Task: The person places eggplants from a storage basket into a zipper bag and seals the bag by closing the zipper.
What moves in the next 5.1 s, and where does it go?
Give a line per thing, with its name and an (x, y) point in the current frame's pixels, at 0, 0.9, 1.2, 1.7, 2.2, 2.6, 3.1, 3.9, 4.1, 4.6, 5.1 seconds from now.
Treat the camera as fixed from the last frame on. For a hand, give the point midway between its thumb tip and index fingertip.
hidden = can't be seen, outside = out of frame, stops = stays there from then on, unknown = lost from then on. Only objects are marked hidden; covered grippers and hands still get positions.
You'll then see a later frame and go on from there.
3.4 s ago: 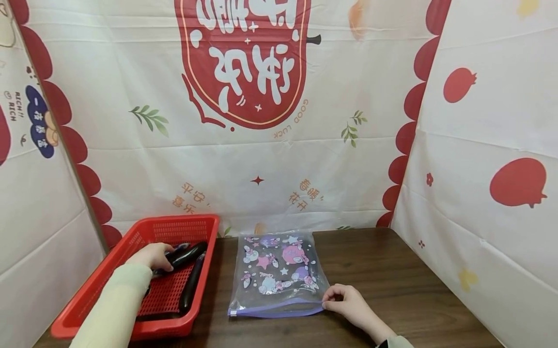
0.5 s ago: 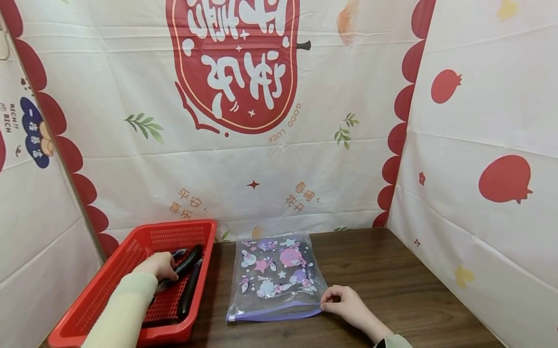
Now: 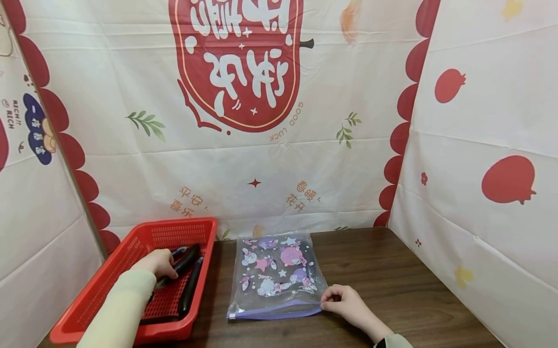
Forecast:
dark eggplant with green stem: (180, 266) (176, 269) (172, 269) (172, 268) (174, 264) (173, 261) (173, 262) (184, 260) (187, 259) (191, 258) (201, 257)
left hand: (184, 275) (178, 280) (174, 280) (175, 277) (175, 275) (174, 274) (176, 274) (186, 273) (188, 272) (193, 270) (202, 268)

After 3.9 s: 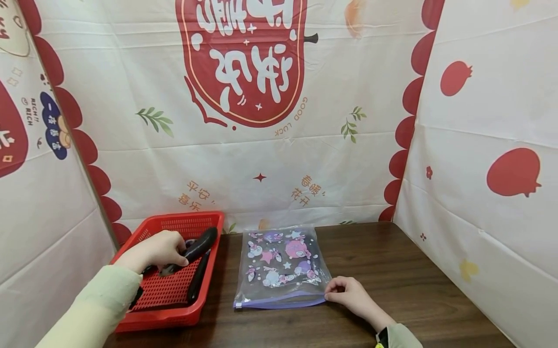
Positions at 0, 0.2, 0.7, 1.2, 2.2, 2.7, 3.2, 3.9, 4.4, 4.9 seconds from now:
dark eggplant with green stem: (192, 251) (194, 250) (199, 249) (208, 249) (231, 255) (243, 263) (254, 275) (269, 294) (273, 308) (278, 311)
left hand: (194, 264) (196, 262) (200, 261) (209, 259) (232, 264) (241, 271) (251, 283) (263, 301) (267, 313) (272, 318)

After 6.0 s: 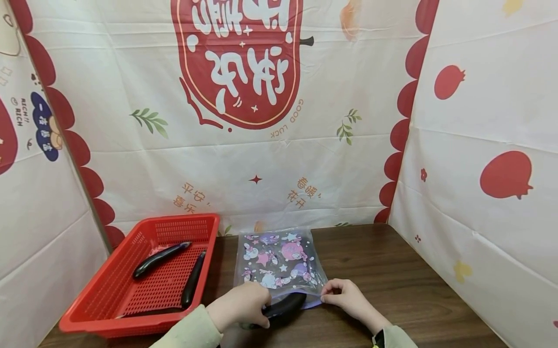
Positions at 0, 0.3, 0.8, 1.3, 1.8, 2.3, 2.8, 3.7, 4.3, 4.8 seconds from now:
dark eggplant with green stem: (279, 309) (281, 308) (285, 306) (288, 304) (290, 304) (291, 304) (294, 302) (297, 292) (298, 286) (299, 282)
left hand: (274, 321) (278, 321) (283, 321) (290, 320) (296, 321) (295, 331) (301, 331) (308, 315) (315, 319) (316, 311)

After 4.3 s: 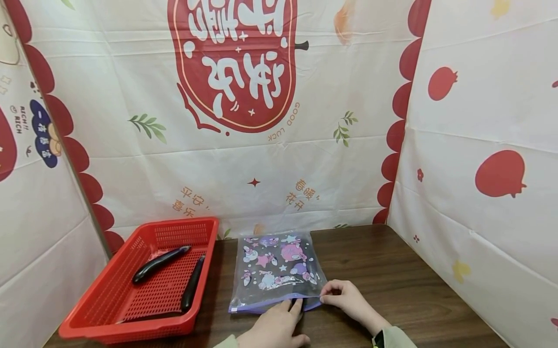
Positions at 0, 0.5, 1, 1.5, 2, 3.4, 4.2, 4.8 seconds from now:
dark eggplant with green stem: (297, 288) (298, 283) (299, 278) (299, 271) stops
left hand: (315, 320) (316, 312) (315, 304) (314, 297) (315, 291) (298, 332) (230, 279) (191, 246)

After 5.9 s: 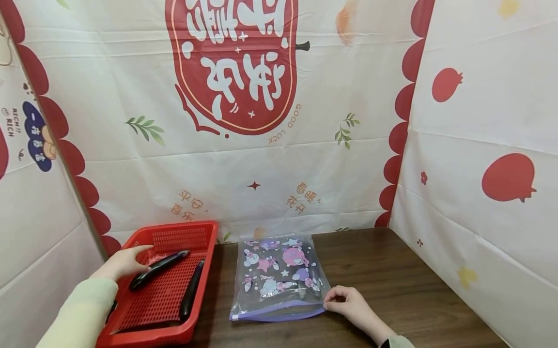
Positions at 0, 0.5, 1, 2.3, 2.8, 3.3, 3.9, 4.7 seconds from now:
left hand: (161, 256) (162, 264) (162, 269) unknown

